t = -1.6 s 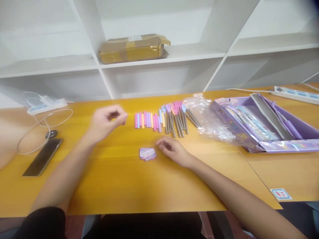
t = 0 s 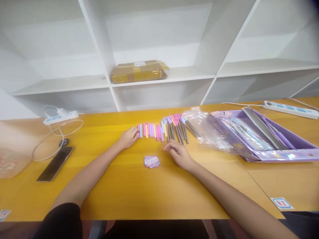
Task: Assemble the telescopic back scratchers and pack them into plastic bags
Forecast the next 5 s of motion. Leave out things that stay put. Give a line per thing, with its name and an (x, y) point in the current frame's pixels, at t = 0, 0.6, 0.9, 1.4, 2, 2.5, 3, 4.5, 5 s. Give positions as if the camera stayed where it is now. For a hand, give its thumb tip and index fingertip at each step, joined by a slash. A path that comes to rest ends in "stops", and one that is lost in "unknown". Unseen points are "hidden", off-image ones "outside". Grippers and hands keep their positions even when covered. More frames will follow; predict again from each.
pink handle sleeve: (139, 131) (139, 131) (139, 131) (139, 131) (137, 130) (136, 132) (143, 153) (145, 157) (144, 157)
telescopic metal rod with pink claw: hidden hidden hidden hidden (181, 127) (189, 123) (174, 150) (171, 152) (171, 153)
left hand: (139, 133)/(140, 132) (139, 133)/(139, 133) (138, 134)/(138, 132) (139, 134)/(138, 130) (135, 133)/(136, 129) (132, 134)/(135, 131) (138, 153)/(140, 154) (139, 159)/(143, 158) (139, 159)/(143, 157)
right hand: (171, 149)/(165, 150) (170, 151)/(164, 153) (168, 153)/(162, 155) (182, 129)/(182, 130) (180, 132)/(183, 132) (186, 125)/(187, 128) (173, 144)/(172, 150) (170, 147)/(169, 152) (169, 148)/(169, 155)

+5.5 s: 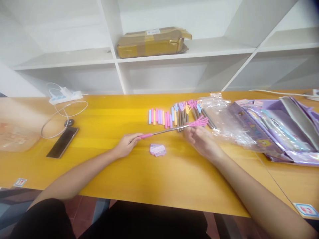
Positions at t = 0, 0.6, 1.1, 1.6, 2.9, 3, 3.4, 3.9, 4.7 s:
pink handle sleeve: (146, 136) (146, 138) (146, 136) (145, 138) (145, 146) (145, 146) (146, 149) (148, 151) (144, 110)
telescopic metal rod with pink claw: (177, 128) (174, 137) (173, 135) (172, 137) (170, 144) (169, 145) (168, 148) (168, 150) (165, 106)
left hand: (140, 137)/(144, 137) (140, 137)/(142, 136) (140, 137)/(142, 135) (140, 139)/(142, 137) (143, 147)/(145, 144) (143, 148)/(146, 145) (146, 151)/(147, 148) (147, 154)/(149, 150) (141, 114)/(138, 116)
right hand: (194, 129)/(187, 130) (191, 127)/(187, 130) (191, 127)/(189, 132) (187, 132)/(185, 134) (180, 139)/(177, 143) (179, 140)/(176, 144) (177, 143)/(174, 149) (175, 146)/(174, 153) (183, 108)/(179, 107)

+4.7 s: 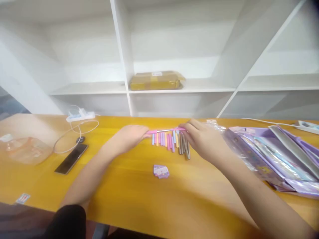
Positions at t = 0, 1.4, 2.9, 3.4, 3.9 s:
pink handle sleeve: (151, 132) hidden (102, 108) (105, 108) (105, 110)
telescopic metal rod with pink claw: (168, 130) (169, 122) (196, 106) (197, 108) (195, 110)
left hand: (149, 136)/(146, 137) (139, 121)/(142, 121) (105, 105)/(101, 107) (103, 111)/(103, 111) (104, 114)/(106, 111)
right hand: (183, 133)/(180, 132) (201, 122)/(193, 123) unknown

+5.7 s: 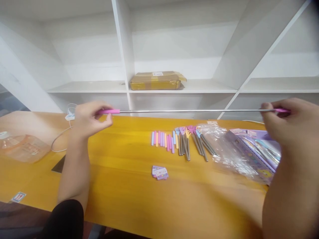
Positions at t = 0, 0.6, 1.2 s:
pink handle sleeve: (110, 112) (156, 132) (152, 130)
telescopic metal rod with pink claw: (197, 111) (168, 132) (168, 132)
left hand: (109, 115)/(114, 111) (152, 134)/(155, 132) (146, 132)/(151, 130)

